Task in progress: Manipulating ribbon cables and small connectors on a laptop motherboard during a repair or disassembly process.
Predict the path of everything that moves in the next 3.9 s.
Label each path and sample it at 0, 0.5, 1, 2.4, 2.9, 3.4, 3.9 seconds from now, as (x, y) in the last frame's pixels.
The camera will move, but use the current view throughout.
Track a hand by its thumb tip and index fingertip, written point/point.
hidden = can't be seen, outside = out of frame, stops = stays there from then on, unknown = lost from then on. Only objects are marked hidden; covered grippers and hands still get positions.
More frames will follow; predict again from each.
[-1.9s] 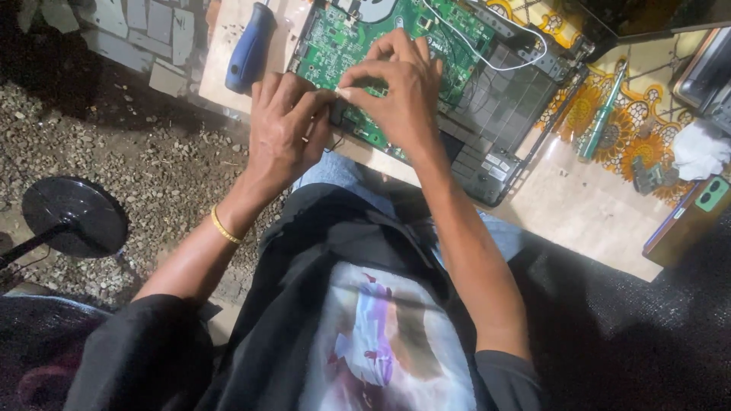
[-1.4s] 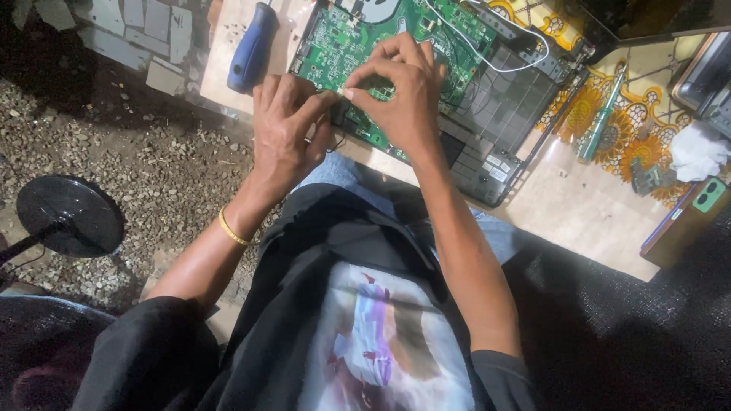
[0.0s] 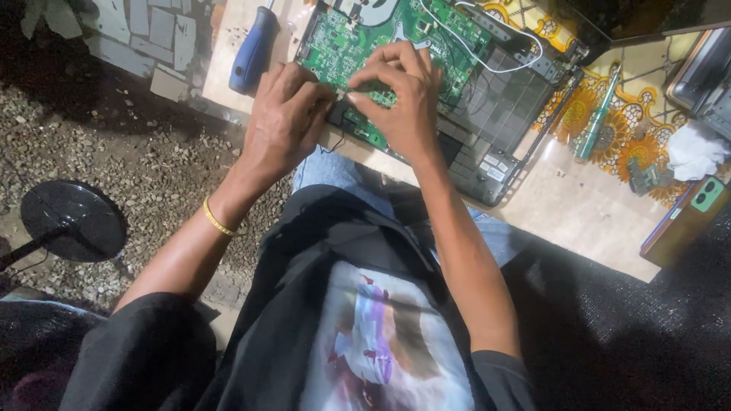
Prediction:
thin black speaker wire: (338, 143) (338, 142) (338, 141) (334, 146) (338, 141) (335, 143) (353, 145)
left hand: (330, 98)/(328, 95) (311, 106)/(324, 98) (331, 85)/(329, 86) (245, 71)/(250, 73) (236, 111)/(248, 119) (312, 147)/(326, 112) (345, 149)/(341, 146)
right hand: (347, 94)/(355, 85) (347, 89)/(355, 87) (348, 92)/(351, 89) (343, 89)/(346, 93) (346, 88)/(346, 88) (387, 127)/(382, 126) (335, 200)/(342, 165)

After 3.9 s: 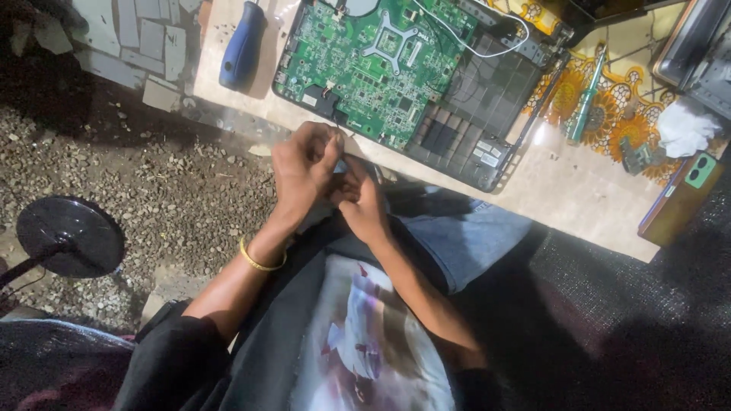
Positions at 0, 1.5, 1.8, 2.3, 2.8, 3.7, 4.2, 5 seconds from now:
thin black speaker wire: (347, 137) (358, 133) (360, 134) (367, 138) (380, 149) stops
left hand: (340, 140)/(336, 137) (338, 133)/(347, 127) (338, 136)/(346, 130) (354, 141)/(350, 135) (340, 129)/(345, 125) (347, 132)/(346, 124) (340, 132)/(349, 120) (338, 133)/(347, 129)
right hand: (332, 193)/(338, 158) (373, 145)/(376, 158) (374, 145)/(378, 160) (378, 145)/(380, 159) (398, 148)/(406, 149) (369, 117)/(366, 124) (375, 115)/(376, 120) (384, 171)/(387, 168)

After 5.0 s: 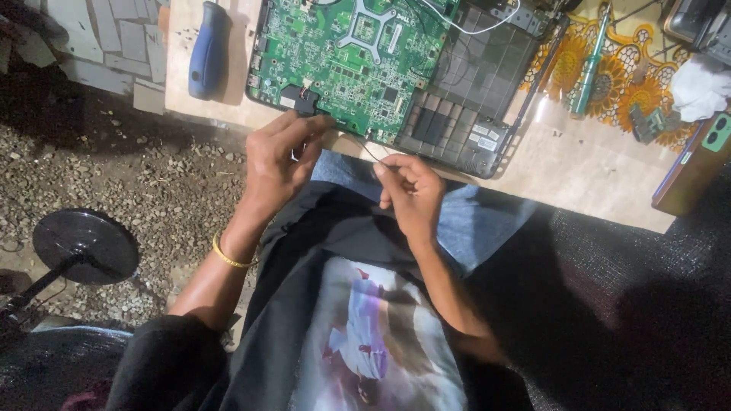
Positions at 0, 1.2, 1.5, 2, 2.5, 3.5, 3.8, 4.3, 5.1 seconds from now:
thin black speaker wire: (365, 146) (391, 143) (389, 141) (390, 142) (368, 137) (368, 140) (375, 141) (381, 140) (384, 141)
left hand: (323, 134)/(332, 129) (355, 144)/(361, 137) (351, 143)/(357, 136) (360, 149)/(361, 132) (349, 157)/(358, 131) (345, 145)/(357, 136) (359, 135)/(367, 128) (372, 135)/(376, 138) (370, 131)/(373, 135)
right hand: (376, 167)/(380, 163) (424, 137)/(428, 136) (425, 135)/(428, 134) (425, 139)/(427, 138) (378, 140)/(378, 135) (381, 148)/(377, 142) (380, 147)/(384, 141) (384, 142)/(388, 139) (389, 138)/(392, 139)

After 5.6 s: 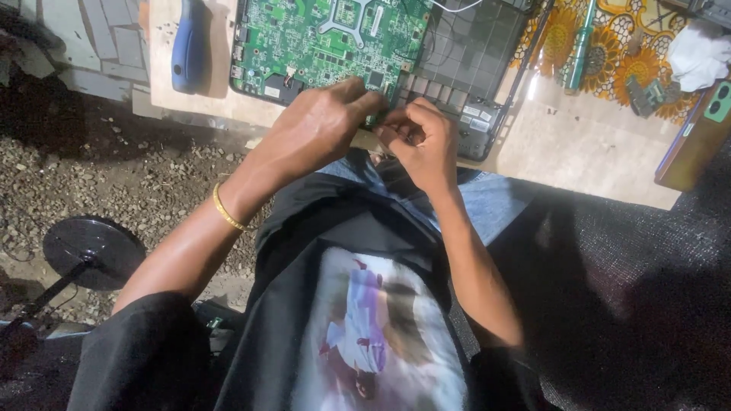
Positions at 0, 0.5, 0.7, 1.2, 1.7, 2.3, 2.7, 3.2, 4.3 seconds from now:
thin black speaker wire: (375, 127) (376, 124) (376, 121) (377, 122) (375, 122) (371, 123) (374, 122) (371, 120) (403, 147)
left hand: (362, 110)/(379, 113) (352, 106)/(375, 94) (352, 99)/(370, 93) (361, 118)/(352, 114) (357, 117)/(365, 111) (356, 116)/(357, 114) (351, 140)/(358, 128) (331, 136)/(342, 118) (270, 98)/(283, 87)
right hand: (380, 126)/(384, 124) (380, 123)/(381, 119) (379, 125)/(381, 123) (370, 121)/(376, 120) (373, 123)/(379, 119) (371, 120)/(377, 120) (380, 120)/(373, 118) (380, 122)/(374, 117) (453, 173)/(459, 160)

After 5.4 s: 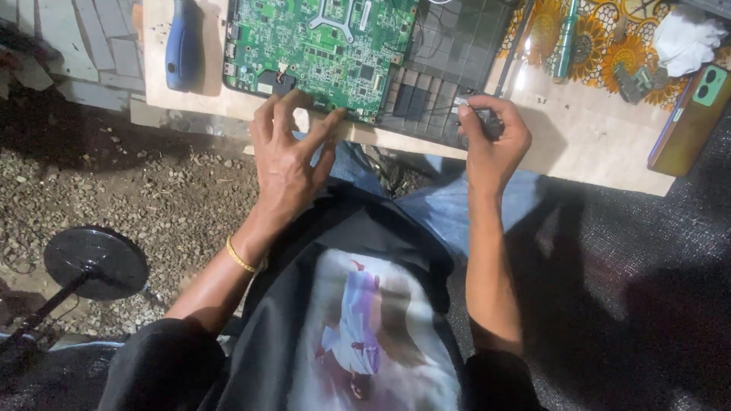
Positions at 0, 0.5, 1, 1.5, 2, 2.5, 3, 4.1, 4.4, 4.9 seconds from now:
thin black speaker wire: (402, 115) (405, 118) (403, 104) (398, 88) (405, 86) (405, 86) (398, 120) (395, 131) (380, 127) (378, 126)
small black laptop speaker: (489, 121) (489, 133) (483, 93) (482, 97) (480, 100) (480, 101) (491, 129) (472, 144) (437, 136) (430, 143)
left hand: (327, 137)/(339, 115) (326, 122)/(330, 99) (333, 111)/(333, 102) (327, 115)/(326, 101) (328, 101)/(345, 116) (331, 119)/(346, 111) (343, 107)/(342, 109) (338, 99)/(339, 115) (352, 110)/(347, 116) (343, 124)/(354, 121)
right hand: (460, 104)/(469, 101) (462, 118)/(470, 109) (461, 79)/(469, 74) (465, 79)/(470, 79) (458, 85)/(465, 84) (457, 82)/(464, 81) (449, 121)/(457, 123) (438, 142)/(440, 141) (397, 132)/(401, 120) (390, 128)/(393, 118)

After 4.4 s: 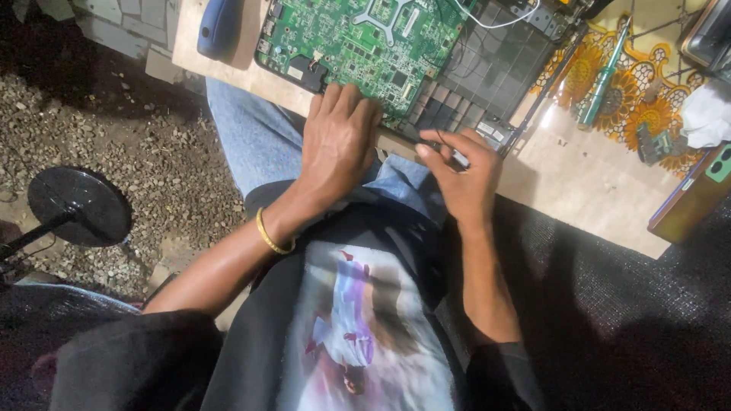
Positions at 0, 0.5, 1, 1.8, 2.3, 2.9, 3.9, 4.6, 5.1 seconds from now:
thin black speaker wire: (402, 137) (400, 136) (405, 136) (426, 142) (409, 133) (401, 135) (406, 132) (399, 135) (408, 131)
small black laptop speaker: (456, 158) (447, 163) (455, 164) (502, 163) hidden hidden hidden hidden hidden
left hand: (378, 115)/(372, 119) (366, 126)/(376, 125) (368, 135)/(381, 114) (378, 140)/(385, 139) (372, 144)/(392, 128) (373, 138)/(391, 132) (371, 131)/(399, 127) (367, 142)/(391, 132) (371, 141)/(394, 130)
right hand: (417, 146)/(424, 134) (411, 140)/(416, 130) (418, 140)/(429, 129) (457, 149)/(461, 141) (428, 132)/(426, 112) (411, 139)/(411, 141) (415, 131)/(408, 140) (416, 131)/(422, 149) (421, 134)/(418, 140)

